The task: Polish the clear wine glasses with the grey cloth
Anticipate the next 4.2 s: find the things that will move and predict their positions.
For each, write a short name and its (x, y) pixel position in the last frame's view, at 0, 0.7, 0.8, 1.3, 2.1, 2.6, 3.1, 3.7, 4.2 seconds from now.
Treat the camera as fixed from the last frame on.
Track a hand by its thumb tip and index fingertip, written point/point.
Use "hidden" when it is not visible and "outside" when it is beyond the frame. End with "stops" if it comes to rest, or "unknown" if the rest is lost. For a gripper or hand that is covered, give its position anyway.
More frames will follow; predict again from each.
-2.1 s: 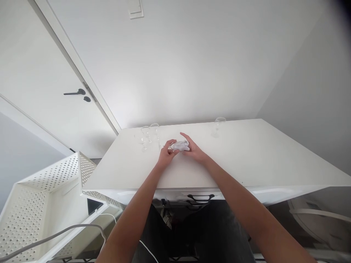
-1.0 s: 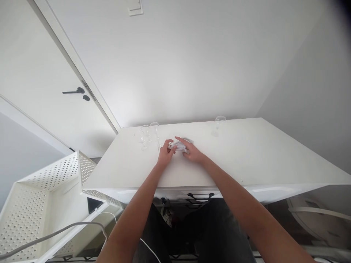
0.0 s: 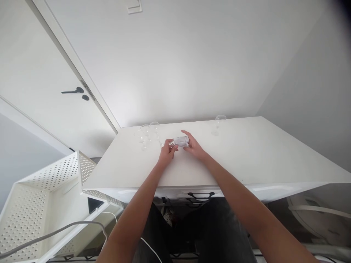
grey cloth: (182, 141) (185, 141) (188, 139) (198, 135) (194, 134) (191, 137) (191, 130) (187, 143) (189, 146)
clear wine glass: (177, 142) (179, 143) (181, 142) (188, 137) (185, 138) (184, 139) (185, 140) (185, 145) (185, 147)
left hand: (177, 146)/(174, 142) (179, 147)/(176, 142) (180, 148)/(177, 139) (174, 144)/(172, 142) (178, 148)/(177, 151) stops
right hand: (183, 148)/(181, 132) (183, 146)/(182, 136) (184, 144)/(185, 135) (195, 136)/(198, 132) (195, 135)/(197, 130) (194, 133)/(194, 136) (197, 135)/(196, 136) (192, 143)/(187, 137) (188, 143)/(186, 141)

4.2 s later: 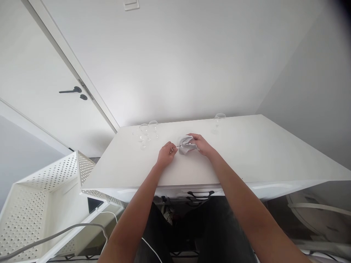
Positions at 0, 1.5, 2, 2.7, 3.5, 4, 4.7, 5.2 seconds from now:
grey cloth: (188, 145) (187, 142) (185, 138) (176, 140) (176, 145) (178, 146) (181, 145) (181, 143)
clear wine glass: (184, 146) (181, 141) (181, 143) (176, 136) (170, 140) (171, 140) (172, 141) (172, 142)
left hand: (176, 149)/(175, 151) (173, 146)/(173, 149) (176, 148)/(175, 151) (177, 147)/(178, 146) (173, 142)/(171, 138) (172, 142)/(170, 138) (174, 144)/(169, 137) (176, 146)/(168, 137)
right hand: (187, 142)/(185, 140) (191, 134)/(193, 139) (181, 144)/(181, 139) (174, 143)/(174, 138) (174, 145)/(174, 146) (175, 146)/(175, 148) (180, 138)/(182, 142) (180, 138)/(179, 141)

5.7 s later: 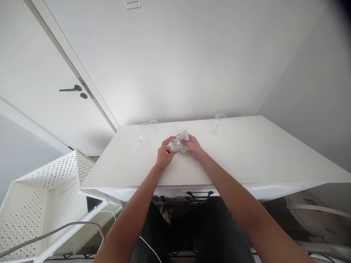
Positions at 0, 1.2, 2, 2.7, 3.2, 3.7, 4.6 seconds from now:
grey cloth: (181, 142) (183, 142) (185, 148) (227, 140) (223, 137) (223, 135) (169, 138)
clear wine glass: (174, 145) (167, 140) (187, 133) (236, 127) (229, 124) (229, 121) (229, 121)
left hand: (179, 150)/(173, 141) (173, 144)/(165, 136) (162, 139)/(161, 139) (163, 140)/(166, 145) (164, 140)/(164, 147) (165, 140)/(160, 149) (157, 141)/(158, 148)
right hand: (180, 140)/(180, 137) (184, 146)/(182, 146) (189, 154)/(183, 146) (229, 146)/(228, 137) (226, 142)/(224, 133) (226, 141)/(225, 131) (172, 141)/(168, 128)

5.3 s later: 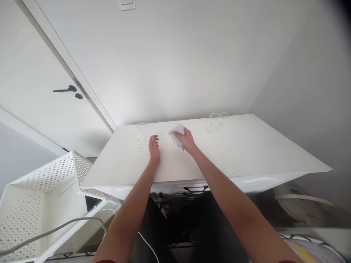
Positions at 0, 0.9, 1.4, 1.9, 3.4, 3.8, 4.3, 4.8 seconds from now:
grey cloth: (178, 136) (188, 138) (183, 141) (200, 135) (184, 147) (186, 145) stops
clear wine glass: (169, 137) (175, 138) (174, 138) (179, 139) (179, 149) (181, 147) stops
left hand: (154, 138)/(160, 138) (170, 143)/(168, 140) (170, 143)/(169, 140) (174, 146)/(172, 141) (175, 151)/(177, 147) stops
right hand: (174, 132)/(175, 131) (189, 139)/(190, 136) (187, 141)/(186, 135) (208, 132)/(203, 130) (182, 152)/(182, 139) (182, 149)/(185, 136) stops

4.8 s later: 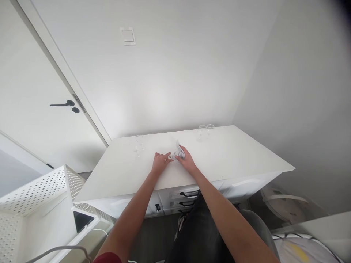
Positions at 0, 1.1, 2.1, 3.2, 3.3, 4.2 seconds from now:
grey cloth: (179, 151) (180, 151) (187, 141) stops
clear wine glass: (175, 155) (176, 155) (183, 143) stops
left hand: (172, 158)/(171, 154) (173, 158)/(172, 154) (179, 147)/(177, 146) (181, 149)/(179, 148) stops
right hand: (175, 155)/(177, 146) (177, 154)/(178, 146) (185, 146)/(184, 135) (188, 141)/(185, 137) stops

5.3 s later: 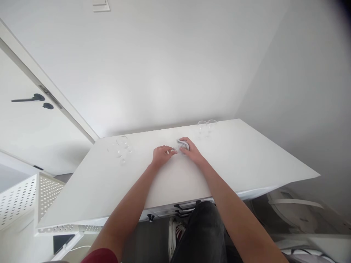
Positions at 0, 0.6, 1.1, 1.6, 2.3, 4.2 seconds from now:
grey cloth: (183, 145) (188, 144) (187, 139) (184, 146) (178, 150) (184, 158)
clear wine glass: (179, 148) (181, 147) (181, 147) (178, 143) (177, 150) (171, 144)
left hand: (176, 151)/(173, 152) (176, 152)/(174, 152) (176, 151)/(175, 152) (173, 146)/(172, 148) (173, 153)/(174, 155) (170, 148)/(174, 139)
right hand: (181, 147)/(181, 140) (189, 139)/(184, 136) (191, 138)/(185, 138) (185, 141)/(180, 140) (180, 151)/(176, 147) (179, 148)/(179, 153)

